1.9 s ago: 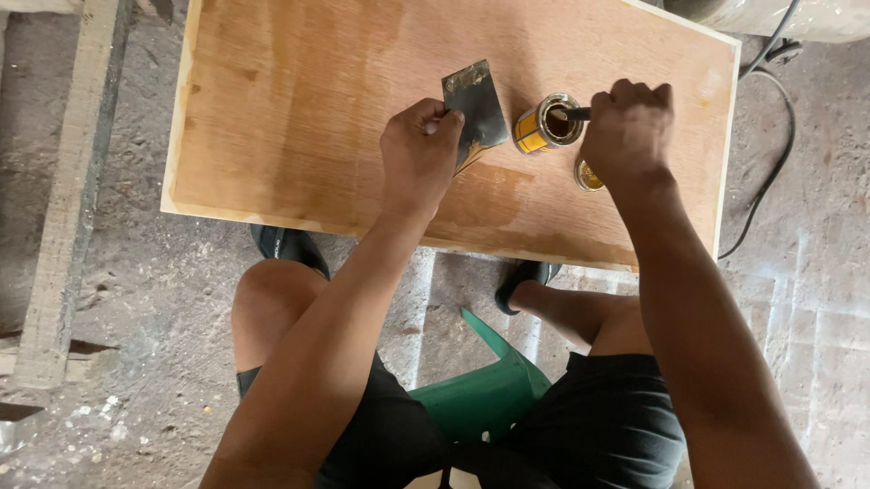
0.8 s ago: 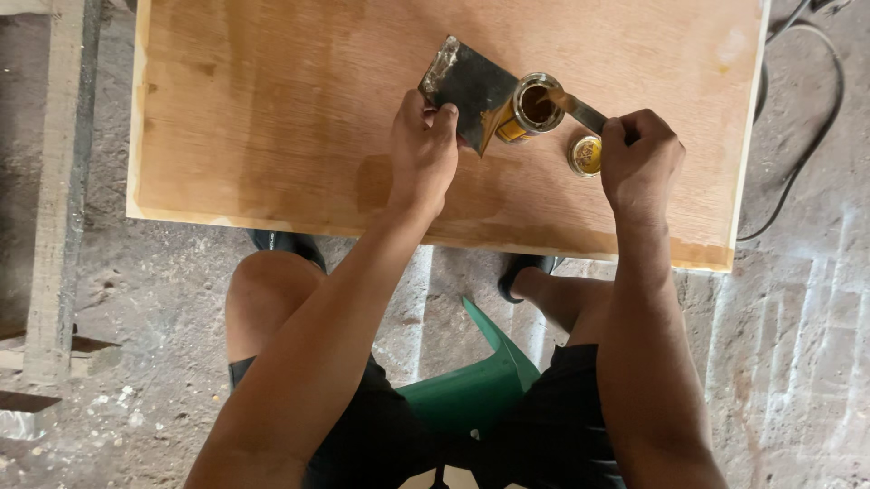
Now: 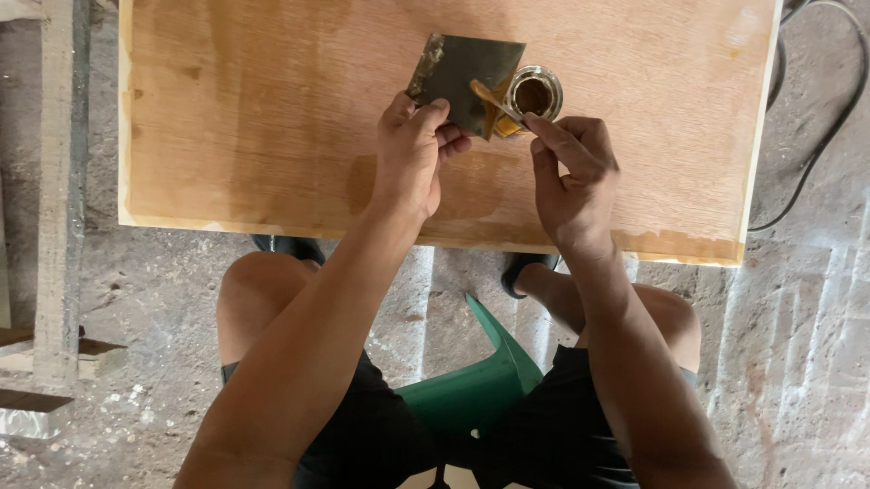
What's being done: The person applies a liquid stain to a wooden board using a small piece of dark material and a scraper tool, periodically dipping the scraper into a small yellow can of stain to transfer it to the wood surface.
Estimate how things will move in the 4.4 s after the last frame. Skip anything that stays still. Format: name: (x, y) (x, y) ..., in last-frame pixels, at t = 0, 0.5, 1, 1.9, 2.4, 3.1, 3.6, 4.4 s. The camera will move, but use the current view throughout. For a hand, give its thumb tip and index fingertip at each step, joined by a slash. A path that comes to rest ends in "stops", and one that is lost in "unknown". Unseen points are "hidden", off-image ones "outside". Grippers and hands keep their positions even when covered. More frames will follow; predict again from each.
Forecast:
flat dark metal scraper plate: (466, 84) (455, 84) (397, 73) (457, 194) (471, 159) outside (407, 85) (388, 105)
narrow knife with dark handle: (508, 110) (518, 127) (518, 99) (643, 63) stops
small yellow stain can: (527, 101) (527, 101) (513, 100) (602, 73) stops
left hand: (443, 101)/(444, 98) (428, 103)/(428, 99) (370, 93)/(370, 86) (432, 201)/(441, 186) (296, 114)/(299, 99) (270, 38)/(249, 18) (249, 28)/(238, 15) (264, 61)/(250, 16)
right hand: (536, 141)/(533, 118) (543, 157)/(539, 133) (517, 118)/(531, 97) (491, 191)/(499, 136) (477, 164)/(467, 143) outside (430, 82)/(402, 59) (386, 93)/(366, 78)

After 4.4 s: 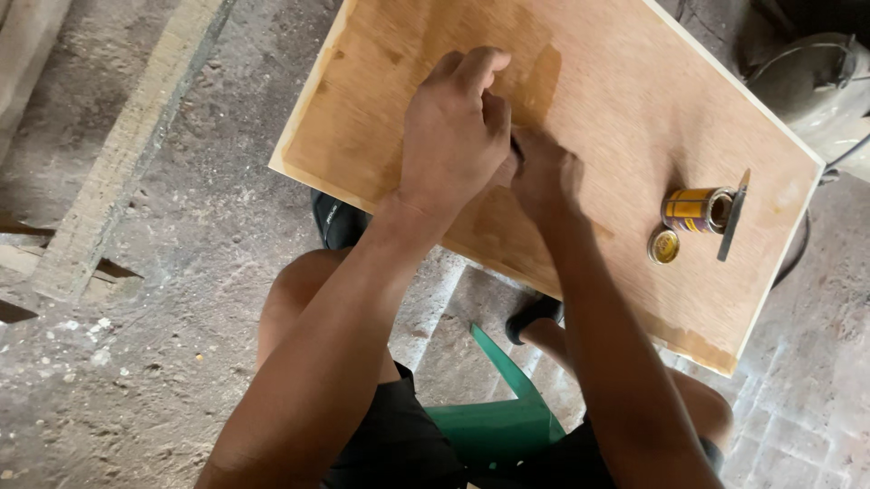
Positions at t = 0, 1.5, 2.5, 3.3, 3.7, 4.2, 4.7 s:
flat dark metal scraper plate: (513, 158) (550, 163) (533, 233) (588, 156) (591, 111) (563, 241) (625, 103)
left hand: (483, 95)/(500, 56) (498, 105)/(512, 64) (518, 102)/(534, 70) (530, 119)/(541, 88) (537, 110)/(546, 81) (545, 107)/(555, 82) (550, 118)/(558, 94)
right hand: (516, 147)/(505, 127) (577, 167)/(557, 143) (544, 234)/(532, 216) (609, 153)/(594, 138) (605, 129)/(591, 106) (576, 239)/(565, 222) (631, 123)/(622, 113)

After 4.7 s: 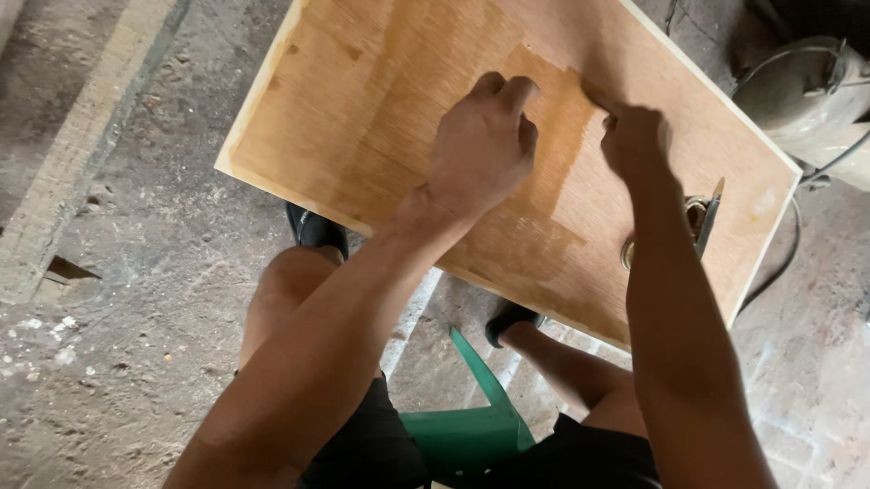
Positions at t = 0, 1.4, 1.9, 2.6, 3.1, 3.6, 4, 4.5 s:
flat dark metal scraper plate: (601, 106) (469, 196) hidden hidden hidden hidden hidden (440, 262)
left hand: (517, 122)/(524, 98) (470, 87)/(477, 57) (475, 88)/(478, 52) (472, 84)/(474, 50) (469, 88)/(475, 52) (474, 83)/(477, 52) (463, 85)/(471, 52) (468, 93)/(473, 62)
right hand: (607, 126)/(598, 116) (434, 211)/(436, 188) (490, 202)/(478, 185) (462, 195)/(459, 185) (476, 185)/(467, 176) (498, 145)/(500, 134) (490, 188)/(476, 179) (474, 262)/(449, 243)

